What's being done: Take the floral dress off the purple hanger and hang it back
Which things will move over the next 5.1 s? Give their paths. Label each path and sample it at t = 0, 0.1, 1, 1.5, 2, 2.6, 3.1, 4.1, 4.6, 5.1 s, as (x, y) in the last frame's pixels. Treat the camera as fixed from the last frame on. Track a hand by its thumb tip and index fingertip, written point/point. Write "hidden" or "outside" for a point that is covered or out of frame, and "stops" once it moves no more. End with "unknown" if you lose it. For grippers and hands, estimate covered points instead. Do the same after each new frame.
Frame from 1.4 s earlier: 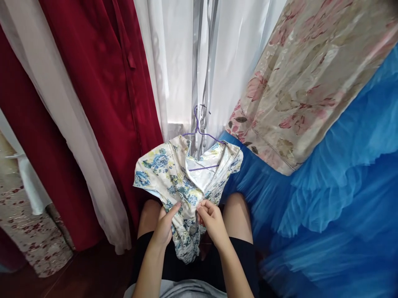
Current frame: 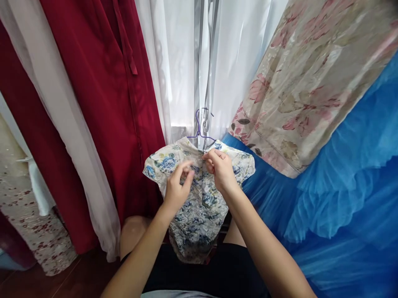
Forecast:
white and blue floral dress: (197, 199) (198, 201) (198, 203) (213, 226) (234, 206) (194, 195) (198, 187) (176, 193) (118, 231) (209, 204)
purple wire hanger: (200, 137) (200, 137) (200, 137) (200, 137) (200, 137) (200, 137) (197, 139) (139, 143) (149, 167) (226, 141)
left hand: (196, 183)/(197, 177) (194, 169)/(196, 160) (164, 185)/(164, 188) (223, 201)/(224, 201) (204, 215)/(203, 216) (150, 173)/(146, 169) (161, 140)/(164, 137) (147, 133)/(149, 148) (189, 144)/(182, 167) unknown
right hand: (206, 155)/(205, 160) (207, 156)/(207, 162) (211, 195)/(210, 201) (214, 218)/(214, 226) (260, 166)/(264, 168) (217, 151)/(213, 151) (220, 149)/(215, 152) (190, 202)/(202, 211) (217, 177)/(210, 172) (280, 163)/(274, 170)

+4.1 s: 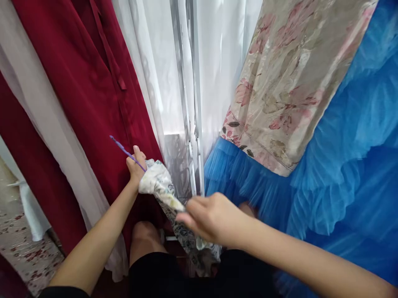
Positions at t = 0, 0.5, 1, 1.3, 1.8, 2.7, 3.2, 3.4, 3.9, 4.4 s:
white and blue floral dress: (171, 203) (112, 251) (206, 210) (196, 205) (195, 207) (203, 193) (200, 189) (203, 195) (207, 186) (207, 198)
purple wire hanger: (129, 156) (139, 181) (217, 145) (199, 139) (202, 151) stops
left hand: (139, 144)/(142, 159) (181, 152)/(176, 176) unknown
right hand: (181, 213)/(196, 220) (211, 182)/(205, 178) (270, 162)/(266, 169) (252, 150)/(249, 158) (228, 207)/(226, 213) (212, 200)/(214, 210) (205, 154)/(209, 161) (211, 152)/(216, 159) (211, 171)/(217, 177) (208, 183)/(211, 189)

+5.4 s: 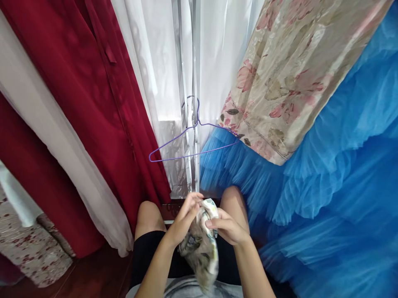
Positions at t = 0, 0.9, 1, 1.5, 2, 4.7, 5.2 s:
white and blue floral dress: (200, 240) (184, 183) (182, 182) (181, 190) (194, 194) hidden (177, 196)
purple wire hanger: (196, 139) (196, 139) (196, 139) (197, 140) (197, 135) hidden (184, 138)
left hand: (199, 204)/(202, 198) (149, 145)/(149, 150) (147, 144)/(147, 152) (165, 131)/(163, 130) (168, 133)/(163, 142) unknown
right hand: (205, 225)/(202, 228) (202, 154)/(209, 162) (201, 158)/(209, 167) (199, 167)/(205, 175) (233, 155)/(236, 148) (205, 204)/(203, 208) (199, 195)/(205, 206)

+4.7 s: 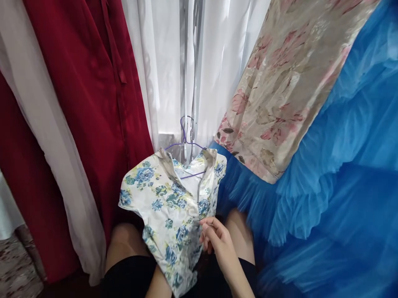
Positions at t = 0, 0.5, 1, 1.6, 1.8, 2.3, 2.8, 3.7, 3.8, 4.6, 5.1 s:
white and blue floral dress: hidden (173, 211) (182, 199) (184, 195) (189, 202) (187, 201) (182, 206) (185, 228) (184, 233) (200, 246) (213, 241)
right hand: (203, 221)/(200, 226) (196, 211)/(201, 223) (191, 220)/(198, 233) (192, 222)/(196, 229) (190, 225)/(200, 232) (199, 223)/(206, 231) (189, 161)/(188, 170) (200, 211)/(200, 222) (195, 222)/(197, 227) (222, 229)/(223, 226) (250, 197)/(243, 199)

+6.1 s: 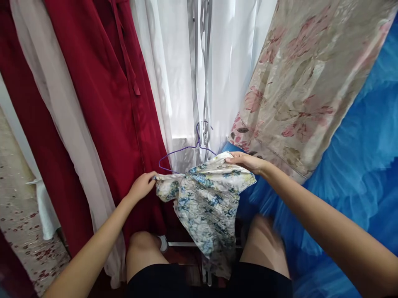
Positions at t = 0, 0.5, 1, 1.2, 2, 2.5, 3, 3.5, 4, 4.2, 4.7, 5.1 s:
white and blue floral dress: (208, 203) (200, 206) (210, 203) (198, 208) (211, 219) (209, 212) (203, 215) (201, 211) (204, 212) (209, 213) (212, 205) (208, 203)
purple wire hanger: (196, 157) (197, 152) (197, 140) (161, 143) (225, 146) (208, 147) (209, 152) (213, 155) stops
left hand: (155, 180)/(160, 179) (168, 148)/(164, 149) (178, 148)/(169, 156) (169, 147)/(164, 159) (170, 175)/(184, 180) (187, 220)/(184, 214) (189, 229)/(182, 212) (195, 234)/(192, 222) (186, 226)/(180, 220) (190, 232)/(177, 228) (222, 243)/(225, 248) (215, 248)/(225, 244)
right hand: (226, 161)/(221, 161) (227, 165)/(225, 169) (247, 148)/(241, 152) (218, 189)/(205, 189) (269, 169)/(265, 173) (255, 157)/(250, 160) (254, 161)/(248, 165) (215, 225)/(213, 233) (222, 225)/(223, 238) (221, 228)/(222, 241) (232, 221)/(228, 230) (223, 158)/(220, 161)

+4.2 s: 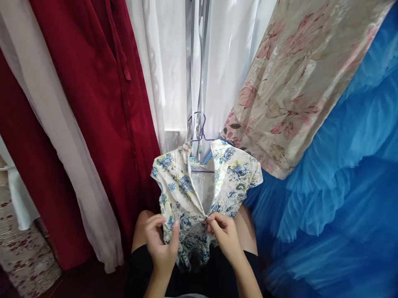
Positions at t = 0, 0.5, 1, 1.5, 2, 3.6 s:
white and blue floral dress: (198, 203) (201, 196) (197, 194) (201, 200) (200, 187) (204, 230)
left hand: (178, 220)/(166, 217) (209, 230)/(211, 234) (202, 235)/(211, 231) (211, 154)/(213, 157) (151, 160)/(151, 162) unknown
right hand: (209, 217)/(208, 229) (219, 210)/(215, 218) (214, 151)/(212, 154) (216, 159)/(213, 165) (205, 177)/(202, 182) (215, 188)/(212, 183)

